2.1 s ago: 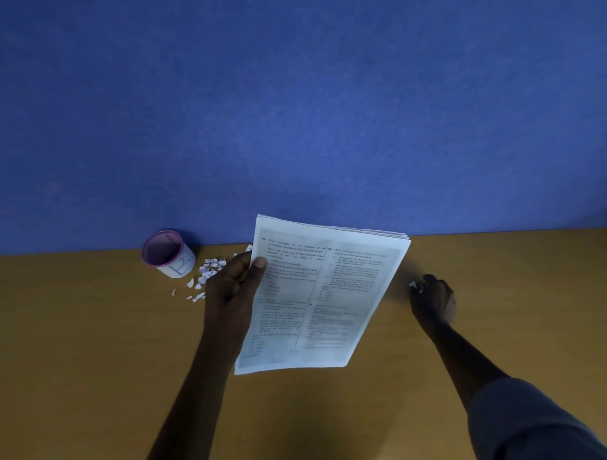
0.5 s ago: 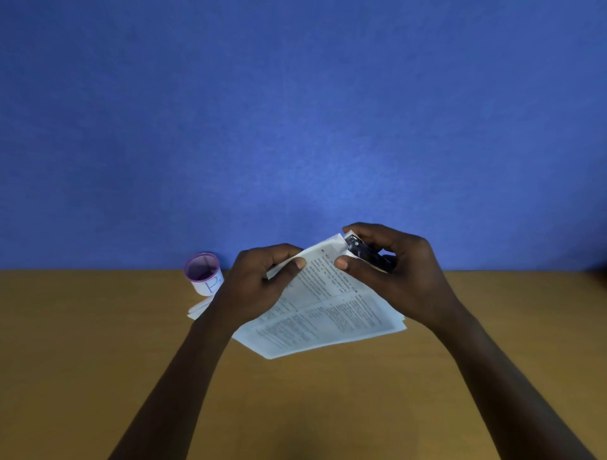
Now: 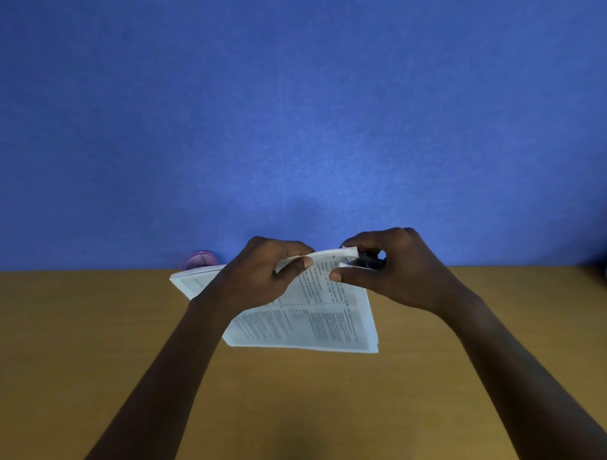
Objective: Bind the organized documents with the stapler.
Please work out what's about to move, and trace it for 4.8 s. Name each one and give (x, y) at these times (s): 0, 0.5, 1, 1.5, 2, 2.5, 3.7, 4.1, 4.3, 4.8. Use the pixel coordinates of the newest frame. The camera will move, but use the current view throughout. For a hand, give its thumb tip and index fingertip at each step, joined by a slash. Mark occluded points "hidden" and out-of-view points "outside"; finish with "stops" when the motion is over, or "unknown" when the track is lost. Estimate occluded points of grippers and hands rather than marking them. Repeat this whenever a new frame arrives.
stack of printed documents: (289, 308) (290, 311) (288, 311) (286, 316) (291, 317) (300, 317) (352, 276) (350, 273) (350, 272) (348, 268)
small blue stapler: (364, 260) (369, 259) (369, 262) (368, 268) (373, 266) (388, 251) hidden hidden hidden (412, 317)
left hand: (307, 256)/(314, 256) (314, 260)/(319, 259) (317, 260)/(321, 263) (318, 267)/(322, 270) (321, 267)/(325, 272) (321, 266)/(328, 267) (302, 247)/(316, 239) unknown
right hand: (335, 274)/(339, 263) (343, 274)/(345, 265) (344, 281)/(344, 272) (346, 288)/(343, 280) (347, 281)/(346, 277) (381, 261)/(377, 260) (410, 291)/(414, 304) (405, 307)/(408, 314) unknown

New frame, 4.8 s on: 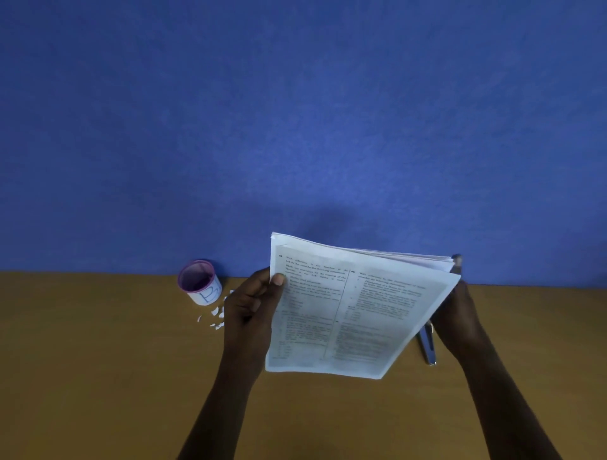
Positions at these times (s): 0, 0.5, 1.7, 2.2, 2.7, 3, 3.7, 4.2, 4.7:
stack of printed documents: (347, 308) (349, 314) (353, 338) (332, 296) (315, 298) (351, 333) (345, 355) (344, 353) (341, 345)
left hand: (283, 274)/(297, 269) (271, 276)/(285, 274) (265, 255)/(273, 252) (305, 289)/(311, 282) (352, 324)/(356, 284) (325, 290)/(304, 248) (260, 271)/(269, 265) (259, 279)/(263, 269) (259, 281)/(261, 271)
right hand: (439, 257)/(401, 268) (413, 292)/(405, 282) (426, 303)/(427, 286) (304, 349)/(343, 285) (372, 318)/(357, 293) (416, 289)/(398, 279) (485, 284)/(471, 285) (484, 280)/(465, 283) (478, 275)/(456, 273)

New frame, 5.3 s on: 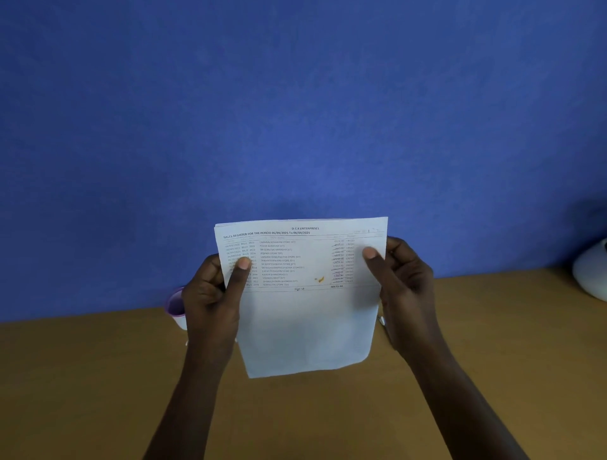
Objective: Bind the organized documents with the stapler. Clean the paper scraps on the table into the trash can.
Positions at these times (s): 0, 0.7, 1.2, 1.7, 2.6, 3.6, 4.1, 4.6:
stack of printed documents: (303, 296) (291, 266) (321, 259) (329, 287) (332, 289) (337, 348) (338, 343) (337, 339)
left hand: (243, 262)/(243, 260) (342, 298)/(305, 261) (285, 268)/(304, 275) (256, 250)/(279, 249) (289, 287)/(289, 276) (312, 360)/(303, 334) unknown
right hand: (369, 250)/(362, 247) (326, 283)/(318, 273) (307, 297)/(305, 263) (377, 260)/(365, 246) (370, 291)/(366, 280) (360, 342)/(362, 336) (356, 366)/(363, 332) (354, 383)/(358, 328)

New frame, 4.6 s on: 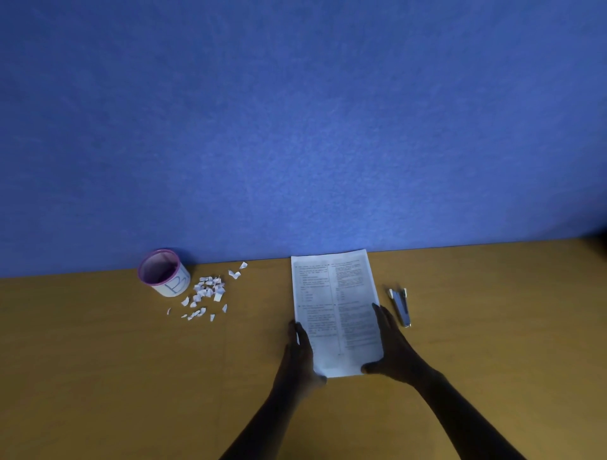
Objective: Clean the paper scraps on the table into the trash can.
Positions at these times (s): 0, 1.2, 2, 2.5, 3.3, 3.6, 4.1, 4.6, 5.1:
white paper scraps: (207, 292) (207, 292) (207, 292) (206, 292) (216, 292) (209, 306) (222, 288) (224, 300) (225, 310)
left hand: (329, 378)/(297, 317) (251, 310)/(224, 290) (196, 338)/(171, 330) (194, 338)/(170, 328) (190, 342)/(169, 330) stops
right hand: (356, 367)/(364, 306) (283, 307)/(283, 283) (244, 288)/(239, 267) (219, 294)/(212, 272) (185, 321)/(179, 315) (209, 305)/(201, 295) (214, 313)/(208, 312) (208, 308)/(205, 297) (231, 314)/(223, 297)

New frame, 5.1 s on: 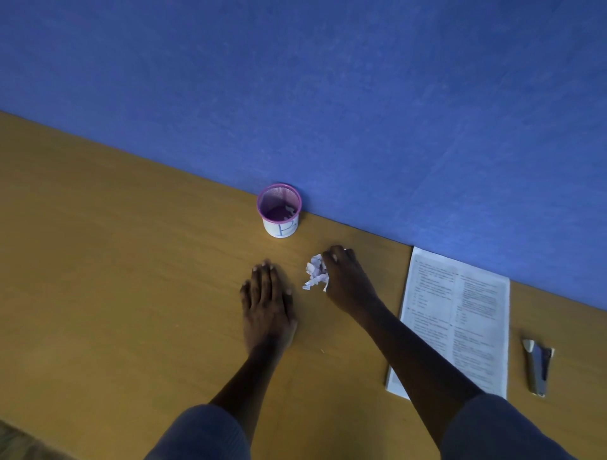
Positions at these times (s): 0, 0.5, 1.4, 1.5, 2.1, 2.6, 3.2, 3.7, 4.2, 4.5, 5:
white paper scraps: (319, 271) (316, 271) (309, 210) (295, 197) (279, 198) (309, 278) (308, 276) (316, 281) (323, 286) (324, 285) (312, 276)
right hand: (331, 283)/(328, 260) (302, 286)/(305, 268) (303, 206)/(304, 201) (289, 192)/(291, 188) (277, 202)/(277, 187) (304, 198)/(299, 198) (319, 285)/(314, 269) (305, 283)/(301, 279) (326, 286)/(327, 271) (330, 298)/(329, 278) (312, 291)/(303, 268)

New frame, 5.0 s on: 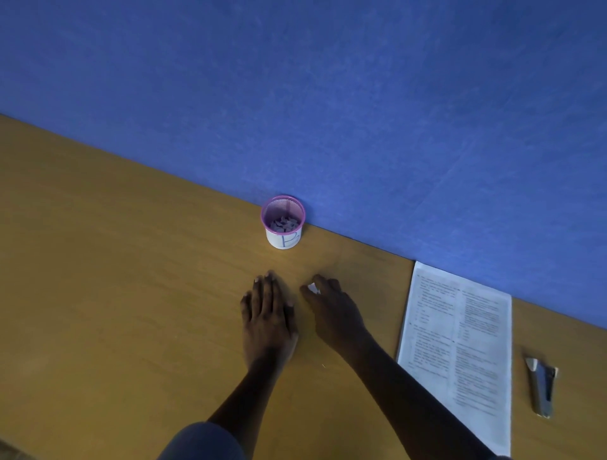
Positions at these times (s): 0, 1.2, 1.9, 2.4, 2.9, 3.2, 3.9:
white paper scraps: (314, 288) (300, 206) (320, 293) (322, 292) (318, 283) (316, 278) (288, 218)
right hand: (313, 304)/(305, 280) (300, 211)/(297, 209) (308, 215)/(307, 215) (309, 305)/(314, 291) (315, 302)/(310, 300) (316, 276)/(317, 275) (300, 210)/(296, 215)

